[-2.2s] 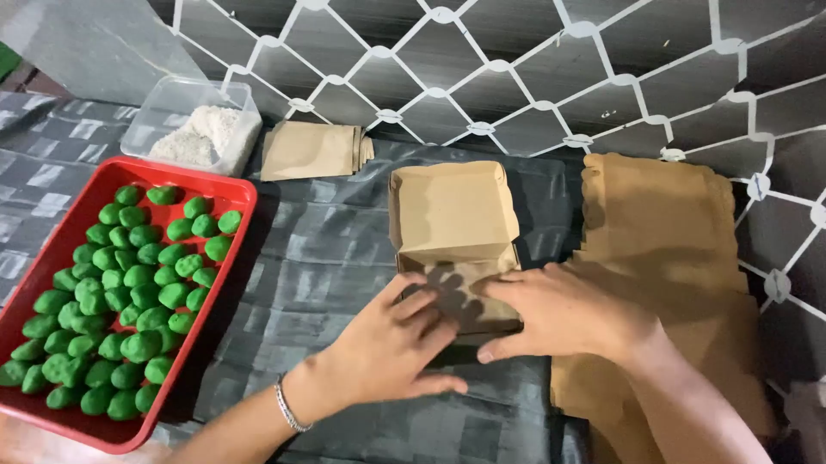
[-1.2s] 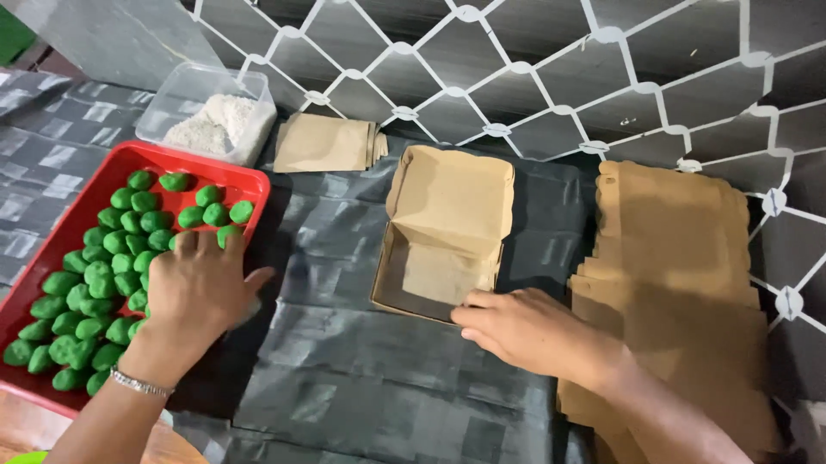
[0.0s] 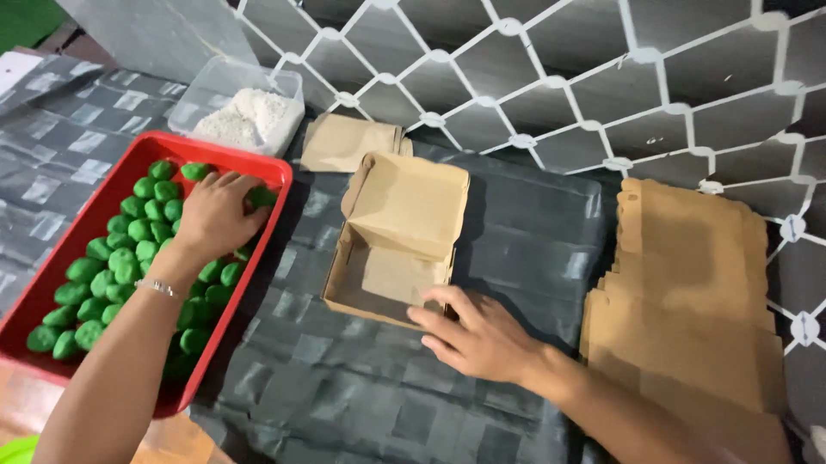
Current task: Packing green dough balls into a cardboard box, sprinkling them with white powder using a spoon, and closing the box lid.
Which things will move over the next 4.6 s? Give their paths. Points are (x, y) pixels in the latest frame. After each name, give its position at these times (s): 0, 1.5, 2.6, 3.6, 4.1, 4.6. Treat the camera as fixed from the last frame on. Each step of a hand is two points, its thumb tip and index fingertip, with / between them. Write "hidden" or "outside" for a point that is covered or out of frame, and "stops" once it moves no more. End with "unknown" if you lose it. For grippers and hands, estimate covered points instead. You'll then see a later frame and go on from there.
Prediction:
green dough ball: (258, 197) hidden hidden (371, 256) stops
left hand: (269, 212)/(262, 187) (381, 271)/(390, 266) (371, 248)/(368, 249) (439, 316)/(429, 312) (350, 232)/(341, 222) (243, 194)/(241, 185)
right hand: (425, 337)/(407, 312) (436, 337)/(427, 334) (438, 339)/(427, 335) (434, 335)/(427, 330) (432, 333)/(422, 325) (436, 329)/(422, 322)

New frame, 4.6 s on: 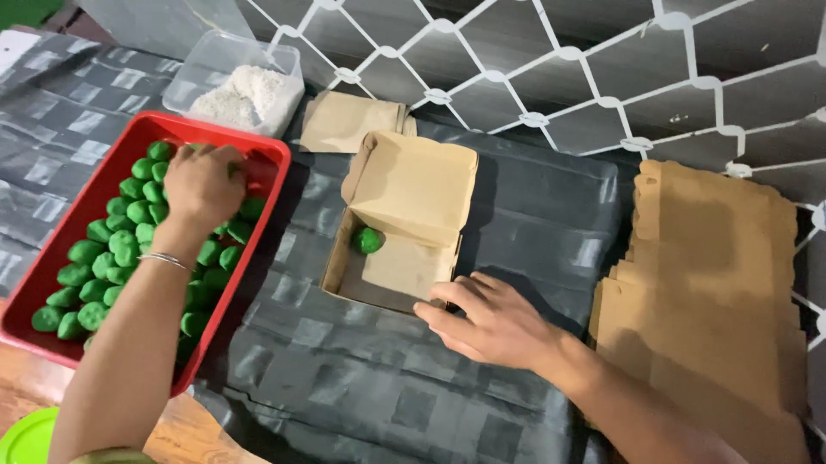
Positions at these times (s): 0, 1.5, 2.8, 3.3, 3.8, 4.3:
green dough ball: (235, 169) (398, 242) stops
green dough ball: (161, 171) (161, 171) (382, 241) (421, 260) (420, 254) (419, 248)
left hand: (244, 173)/(242, 163) (385, 231)/(392, 228) (391, 255)/(398, 227) (411, 266)/(420, 250) (423, 249)/(419, 242) (406, 240)/(416, 236)

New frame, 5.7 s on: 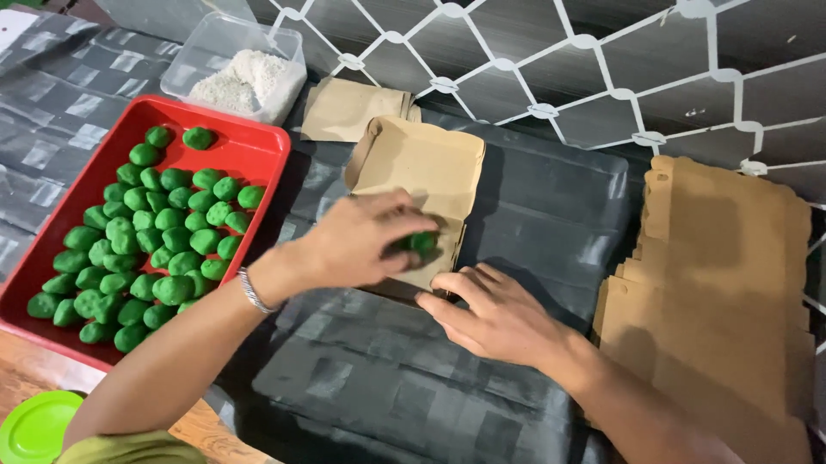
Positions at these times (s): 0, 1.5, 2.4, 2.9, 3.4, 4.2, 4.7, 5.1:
green dough ball: (197, 138) (275, 113) (448, 254) (446, 245) stops
left hand: (415, 255)/(433, 227) (280, 117)/(272, 93) (442, 257)/(439, 248) (404, 212)/(400, 205) (145, 149)/(156, 150) (178, 139)/(171, 113) (378, 223)/(395, 219) (375, 232)/(391, 224)

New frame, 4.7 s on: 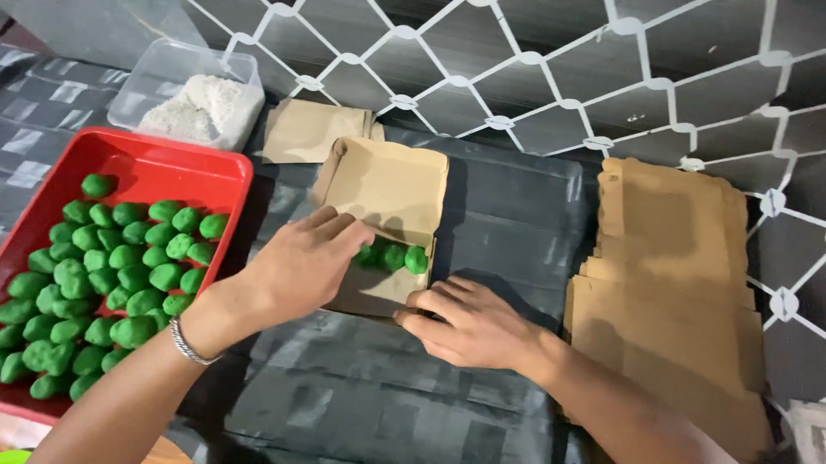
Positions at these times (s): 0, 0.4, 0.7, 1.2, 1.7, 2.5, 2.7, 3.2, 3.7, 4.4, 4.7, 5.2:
green dough ball: (98, 186) (98, 186) (98, 186) (98, 186) (98, 186) (98, 186) (98, 186) (98, 186) (112, 178) (136, 146) (336, 232) (361, 278)
left hand: (347, 243)/(364, 239) (344, 252)/(360, 243) (329, 263)/(336, 264) (338, 275)/(335, 263) (340, 246)/(343, 243) (342, 277)/(335, 177) (343, 235)/(278, 138) (108, 192)/(68, 183) (135, 178)/(96, 178) (139, 159)/(128, 149) (333, 256)/(346, 227) (356, 300)/(357, 261)

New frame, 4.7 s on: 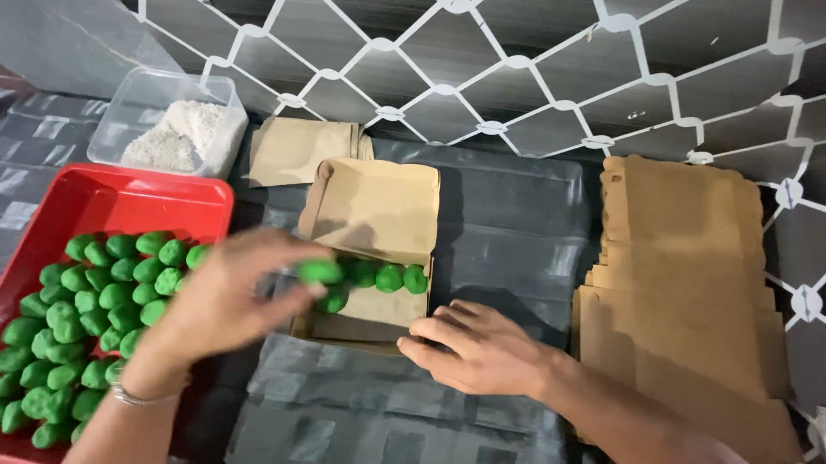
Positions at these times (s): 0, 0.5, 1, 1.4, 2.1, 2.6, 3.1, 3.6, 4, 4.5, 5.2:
green dough ball: (319, 272) (356, 304) (359, 311) (361, 305) stops
green dough ball: (199, 256) (199, 256) (199, 256) (199, 256) (199, 256) (183, 226) (381, 304) stops
green dough ball: (169, 280) (169, 280) (169, 280) (169, 280) (169, 280) (169, 280) (169, 280) (169, 280) (169, 280) (178, 272) (287, 260)
left hand: (321, 290)/(333, 260) (354, 325)/(351, 285) (351, 317)/(367, 300) (344, 307)/(349, 293) (198, 270)/(194, 240) (197, 237)/(175, 219) (372, 319)/(384, 285) (381, 315)/(382, 306) (366, 315)/(365, 281) (167, 279)/(178, 250) (287, 278)/(291, 234)

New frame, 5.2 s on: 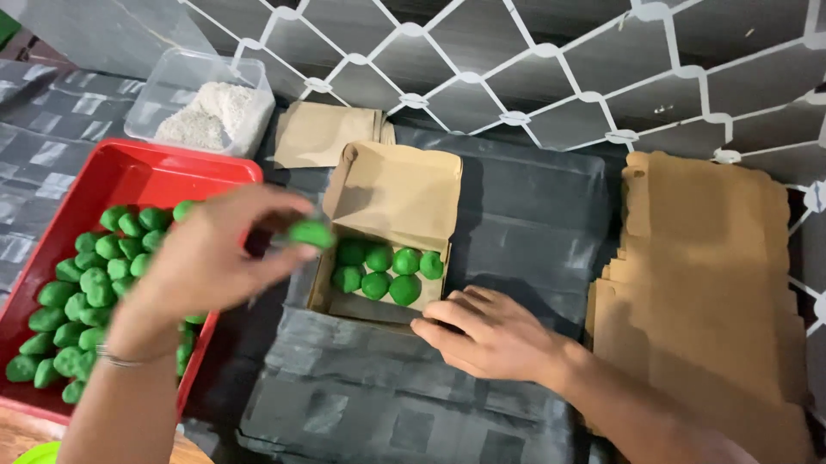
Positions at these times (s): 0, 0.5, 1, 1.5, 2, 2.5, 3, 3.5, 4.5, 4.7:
green dough ball: (311, 235) (432, 287) (431, 292) (425, 288) (428, 287) (428, 290) (428, 290) (428, 290) hidden hidden
left hand: (309, 254)/(315, 211) (427, 278)/(427, 274) (422, 300)/(419, 287) (432, 299)/(420, 289) (422, 284)/(412, 280) (385, 310)/(429, 234) (388, 303)/(431, 217) (341, 310)/(313, 235) (340, 317)/(305, 299) (339, 318)/(311, 289)
right hand: (440, 330)/(421, 322) (436, 331)/(416, 321) (439, 327)/(425, 323) (438, 333)/(422, 327) (439, 329)/(425, 327) (440, 328)/(426, 328) (442, 328)/(426, 330) (423, 339)/(413, 311) (242, 166)/(217, 160) (238, 174)/(221, 166)

